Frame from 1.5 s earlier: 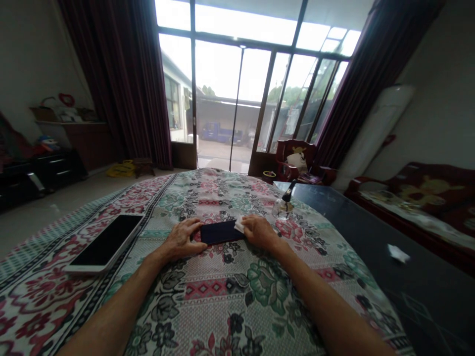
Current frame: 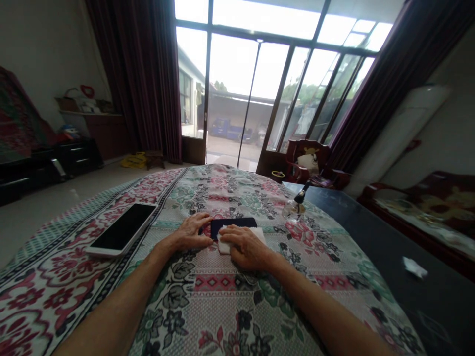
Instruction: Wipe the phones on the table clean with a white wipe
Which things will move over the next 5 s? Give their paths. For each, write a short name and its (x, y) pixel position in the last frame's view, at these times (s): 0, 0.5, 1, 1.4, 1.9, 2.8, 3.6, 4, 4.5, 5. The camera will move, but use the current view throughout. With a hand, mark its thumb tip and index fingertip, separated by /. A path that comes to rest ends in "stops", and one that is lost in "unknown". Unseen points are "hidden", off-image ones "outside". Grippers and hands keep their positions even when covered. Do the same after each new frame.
white wipe: (243, 236) (242, 236) (232, 230) (233, 229) (230, 228) (244, 235) (249, 231) (247, 227) (261, 232) (245, 230)
right hand: (235, 250)/(218, 243) (227, 244)/(218, 245) (233, 223)/(226, 225) (216, 231)/(212, 227) (216, 228)/(207, 230) (231, 238)/(220, 237) (229, 232)/(219, 230) (229, 231)/(218, 229) (245, 232)/(234, 230) (229, 239)/(216, 236)

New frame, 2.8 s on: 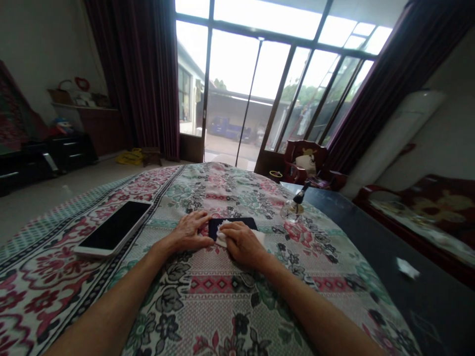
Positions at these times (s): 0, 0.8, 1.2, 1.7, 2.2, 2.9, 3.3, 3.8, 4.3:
white wipe: (242, 235) (247, 231) (245, 227) (259, 232) (243, 230) (256, 230) (239, 228) (247, 230) (266, 235)
right hand: (228, 238)/(217, 237) (227, 232)/(217, 230) (227, 231)/(216, 229) (243, 232)/(232, 230) (226, 240)/(213, 236) (238, 235)/(226, 232) (219, 241)/(209, 235) (229, 241)/(217, 238) (246, 232)/(238, 225)

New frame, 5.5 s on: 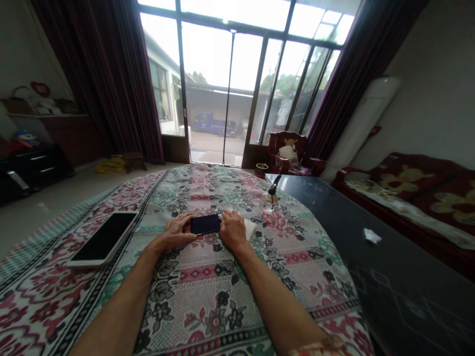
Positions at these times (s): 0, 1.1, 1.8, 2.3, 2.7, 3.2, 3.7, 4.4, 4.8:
white wipe: (243, 226) (217, 223) (234, 224) (219, 226) (226, 227) (220, 227) (244, 221) (233, 216) (237, 212)
left hand: (194, 236)/(196, 217) (191, 238)/(196, 219) (192, 238)/(195, 218) (191, 238)/(195, 218) (192, 238)/(196, 219) (198, 240)/(199, 220) (201, 240)/(200, 222) (203, 239)/(199, 222) (206, 238)/(200, 223)
right hand: (223, 220)/(219, 219) (201, 230)/(190, 227) (220, 229)/(213, 235) (201, 237)/(190, 234) (208, 234)/(203, 239) (202, 232)/(195, 231) (227, 215)/(222, 215) (215, 215)/(210, 214) (223, 210)/(216, 209)

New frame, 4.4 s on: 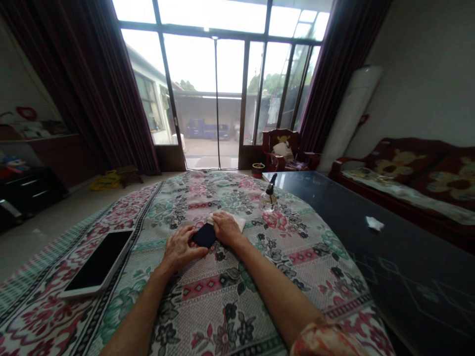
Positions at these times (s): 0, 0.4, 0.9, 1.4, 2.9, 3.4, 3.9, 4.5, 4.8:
white wipe: (233, 222) (237, 217) (233, 216) (232, 216) (227, 214) (229, 217) (221, 217) (220, 213) (222, 222)
left hand: (204, 249)/(198, 232) (207, 247)/(199, 232) (209, 250)/(205, 238) (211, 250)/(208, 237) (215, 248)/(211, 237) (210, 247)/(213, 240) stops
right hand: (214, 222)/(210, 222) (222, 217)/(215, 215) (221, 217)/(213, 216) (222, 218)/(213, 217) (218, 217)/(208, 219) (221, 221)/(212, 220) (210, 223)/(201, 224) (209, 217)/(200, 216) (216, 232)/(204, 230)

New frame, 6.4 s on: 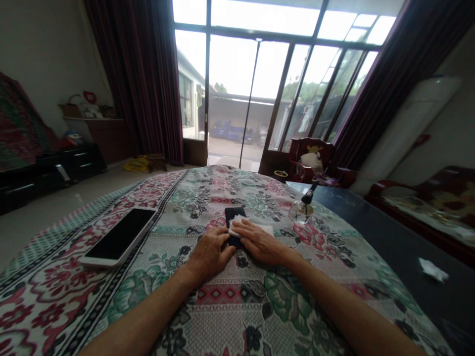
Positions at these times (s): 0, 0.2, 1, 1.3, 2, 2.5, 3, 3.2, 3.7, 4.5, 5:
white wipe: (251, 227) (252, 228) (248, 221) (245, 216) (246, 213) (245, 217) (234, 219) (232, 216) (233, 209) (229, 218) (235, 208)
right hand: (242, 240)/(229, 231) (242, 240)/(228, 234) (235, 230)/(224, 231) (231, 220)/(221, 221) (230, 214)/(224, 212) (233, 225)/(223, 227) (241, 227)/(235, 230) (238, 223)/(233, 227) (237, 216)/(228, 215) (236, 222)/(229, 227) (239, 213)/(231, 214)

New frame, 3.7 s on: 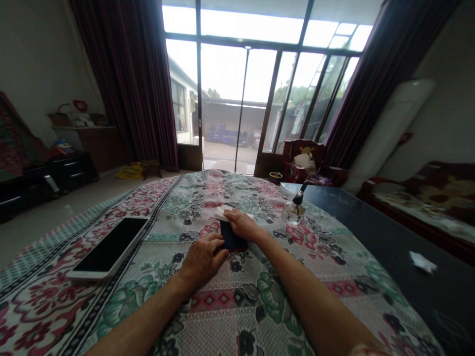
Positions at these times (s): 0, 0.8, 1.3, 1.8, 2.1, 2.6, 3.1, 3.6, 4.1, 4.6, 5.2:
white wipe: (226, 213) (222, 222) (228, 212) (225, 226) (229, 236) (231, 236) (236, 236) (244, 227) (243, 231) (242, 225) (246, 224)
left hand: (227, 249)/(230, 245) (226, 249)/(230, 247) (227, 248)/(228, 245) (224, 247)/(223, 236) (225, 246)/(218, 223) (224, 246)/(218, 223) (224, 246)/(220, 226) (225, 246)/(225, 234) (225, 246)/(226, 238) stops
right hand: (231, 220)/(221, 219) (229, 226)/(223, 231) (232, 217)/(225, 218) (236, 235)/(225, 241) (239, 247)/(228, 253) (233, 246)/(224, 246) (240, 247)/(234, 249) (245, 232)/(239, 237) (235, 241)/(227, 242) (240, 230)/(233, 232) (245, 227)/(238, 227)

